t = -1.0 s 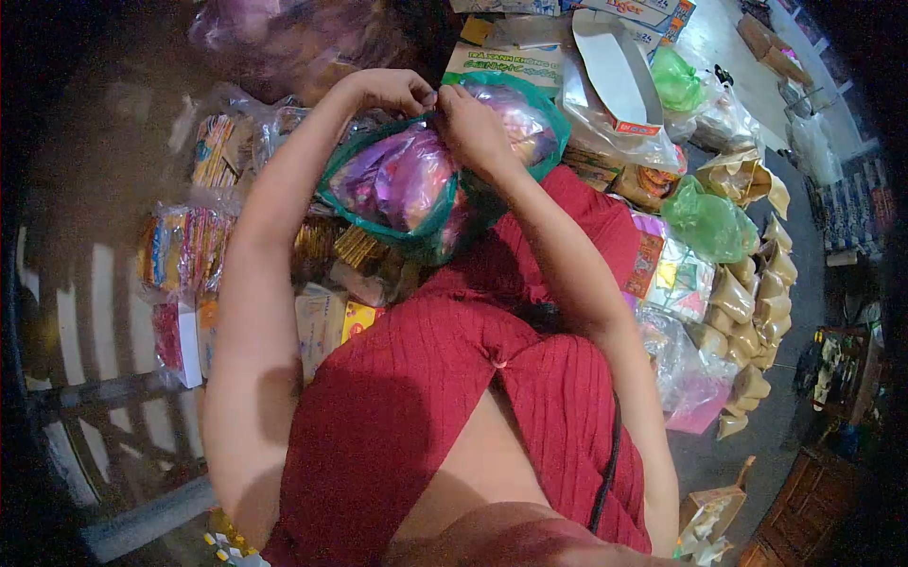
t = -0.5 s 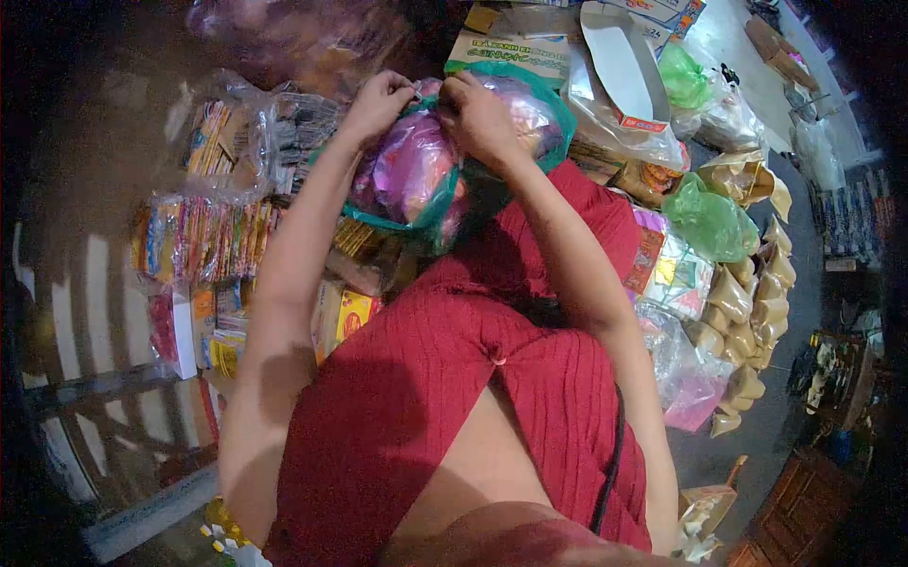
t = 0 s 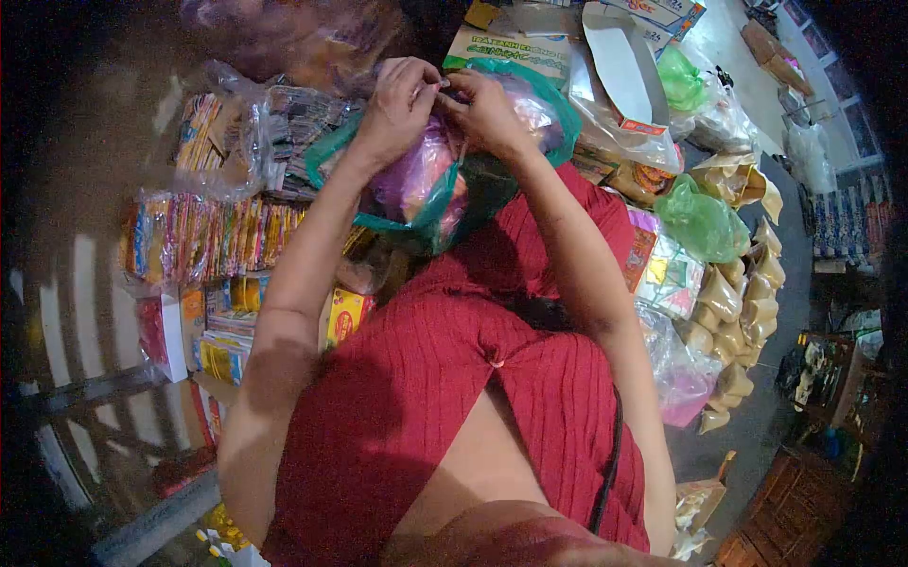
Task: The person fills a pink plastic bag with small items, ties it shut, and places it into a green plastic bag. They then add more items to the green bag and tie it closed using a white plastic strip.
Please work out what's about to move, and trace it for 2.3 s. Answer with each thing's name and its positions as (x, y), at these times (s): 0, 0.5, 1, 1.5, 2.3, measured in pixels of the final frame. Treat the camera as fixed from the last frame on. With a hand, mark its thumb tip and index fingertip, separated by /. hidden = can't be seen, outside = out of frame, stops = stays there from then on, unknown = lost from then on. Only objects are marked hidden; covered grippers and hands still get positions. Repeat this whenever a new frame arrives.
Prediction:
left hand: (431, 81)/(431, 72) (429, 127)/(426, 90) (424, 100)/(429, 91) (412, 90)/(417, 88) (425, 104)/(424, 93)
right hand: (435, 98)/(439, 82) (441, 91)/(444, 86) (426, 90)/(434, 86) (485, 158)/(490, 150) (456, 115)/(453, 91)

